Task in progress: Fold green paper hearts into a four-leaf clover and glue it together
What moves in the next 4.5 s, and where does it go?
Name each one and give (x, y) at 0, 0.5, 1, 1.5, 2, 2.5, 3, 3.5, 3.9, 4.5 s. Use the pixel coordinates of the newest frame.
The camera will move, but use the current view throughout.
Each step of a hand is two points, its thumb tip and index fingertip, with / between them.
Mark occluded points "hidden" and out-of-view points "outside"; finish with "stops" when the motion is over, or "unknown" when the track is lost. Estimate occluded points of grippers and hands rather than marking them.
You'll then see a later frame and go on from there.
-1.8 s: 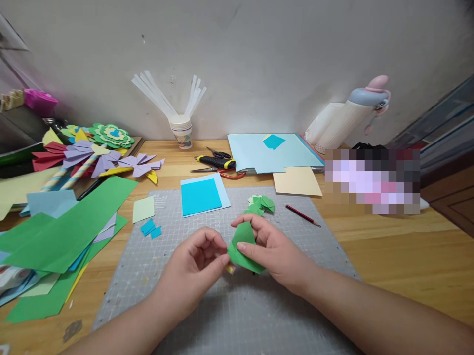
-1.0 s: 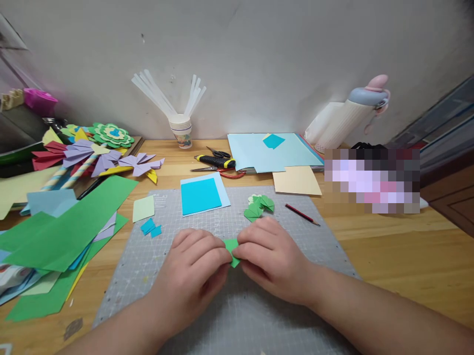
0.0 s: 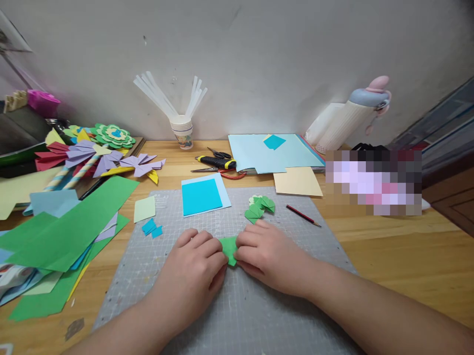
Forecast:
left hand: (223, 260)/(225, 269) (226, 262)/(226, 267) (223, 259)/(222, 268) (225, 253)/(219, 261) (228, 258)/(224, 259) (229, 256)/(224, 264) (224, 251)/(215, 261) (224, 250)/(215, 261) (223, 247)/(228, 250) (209, 244)/(229, 251)
right hand: (239, 258)/(246, 263) (238, 261)/(242, 265) (239, 259)/(240, 263) (236, 248)/(241, 256) (237, 253)/(240, 257) (237, 255)/(241, 258) (238, 249)/(245, 256) (239, 249)/(246, 256) (240, 250)/(245, 256) (237, 255)/(237, 257)

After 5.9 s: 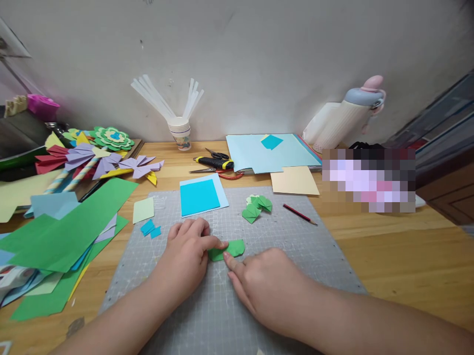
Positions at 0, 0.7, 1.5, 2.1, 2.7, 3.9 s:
small folded green paper: (227, 250) (227, 251) (226, 253) (229, 264) (224, 262) (227, 258)
left hand: (204, 243)/(225, 248) (204, 244)/(226, 248) (221, 250)/(220, 254) (220, 253)/(218, 259) (220, 250)/(217, 264) (225, 250)/(216, 263)
right hand: (233, 275)/(226, 256) (247, 261)/(255, 277) (236, 251)/(237, 259) (231, 255)/(239, 265) (230, 262)/(232, 267) (227, 252)/(234, 258)

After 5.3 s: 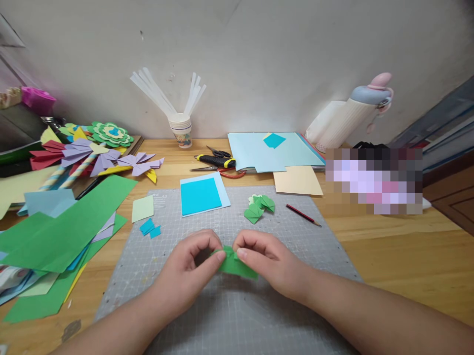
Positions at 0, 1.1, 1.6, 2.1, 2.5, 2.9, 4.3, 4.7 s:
left hand: (224, 251)/(217, 266) (229, 254)/(229, 255) (230, 254)/(227, 260) (229, 251)/(225, 261) (229, 249)/(224, 264) (229, 255)/(225, 261) (228, 255)/(218, 263) (230, 256)/(219, 266)
right hand: (236, 253)/(242, 264) (239, 249)/(244, 259) (239, 256)/(245, 267) (236, 254)/(246, 266) (236, 257)/(247, 269) (236, 257)/(247, 269) (231, 269)/(239, 271) (231, 266)/(238, 277)

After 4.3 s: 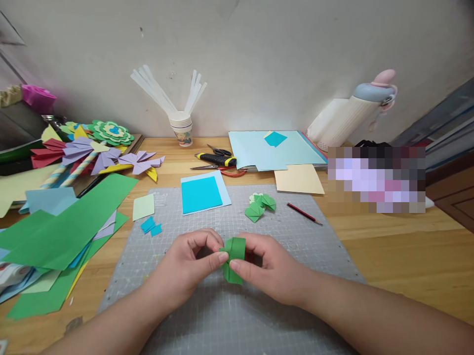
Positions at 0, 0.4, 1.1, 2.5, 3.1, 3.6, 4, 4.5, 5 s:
small folded green paper: (235, 259) (236, 257) (246, 247) (244, 250) (242, 250) (237, 244) (237, 245) (239, 246) (240, 239)
left hand: (228, 253)/(218, 262) (230, 255)/(219, 264) (230, 255)/(231, 256) (232, 254)/(225, 261) (230, 257)/(225, 266) (233, 256)/(225, 269) (229, 255)/(223, 268) (230, 255)/(223, 267) (231, 249)/(228, 262)
right hand: (231, 267)/(239, 269) (231, 264)/(238, 275) (235, 246)/(244, 258) (232, 251)/(243, 265) (232, 256)/(238, 264) (233, 254)/(228, 261) (232, 256)/(233, 264) (233, 257)/(240, 266) (235, 250)/(238, 257)

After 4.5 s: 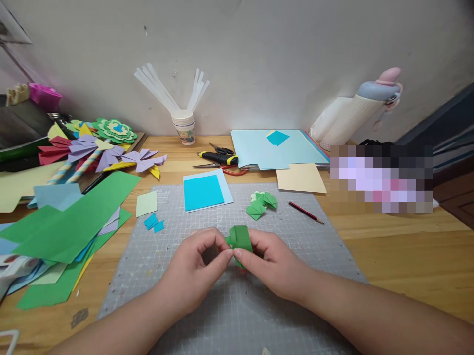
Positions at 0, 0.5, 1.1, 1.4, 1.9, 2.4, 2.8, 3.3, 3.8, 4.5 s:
small folded green paper: (240, 243) (241, 235) (241, 225) (240, 223) (240, 222) (244, 217) (244, 220) (242, 223) (244, 228) (244, 230)
left hand: (232, 251)/(224, 263) (233, 245)/(230, 258) (236, 231)/(230, 237) (234, 232)/(227, 237) (235, 228)/(229, 237) (236, 224)/(236, 230) (238, 228)/(235, 232) (240, 229)/(233, 237) (239, 235)/(233, 239) (235, 237)/(232, 241)
right hand: (235, 252)/(241, 262) (236, 245)/(239, 253) (234, 232)/(240, 239) (233, 230)/(239, 239) (234, 228)/(239, 238) (238, 224)/(242, 234) (240, 227)/(243, 237) (241, 233)/(247, 244) (242, 236)/(249, 246) (242, 238)/(253, 246)

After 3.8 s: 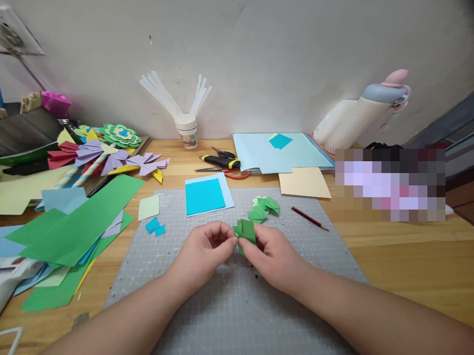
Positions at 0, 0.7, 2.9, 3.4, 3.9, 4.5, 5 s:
left hand: (240, 242)/(234, 246) (236, 243)/(233, 247) (227, 276)/(230, 270) (238, 233)/(233, 237) (237, 233)/(233, 240) (237, 228)/(238, 238) (241, 233)/(238, 243)
right hand: (243, 242)/(251, 253) (243, 244)/(255, 253) (241, 236)/(248, 247) (240, 233)/(245, 242) (239, 238)/(244, 248) (242, 232)/(243, 240) (242, 236)/(242, 245)

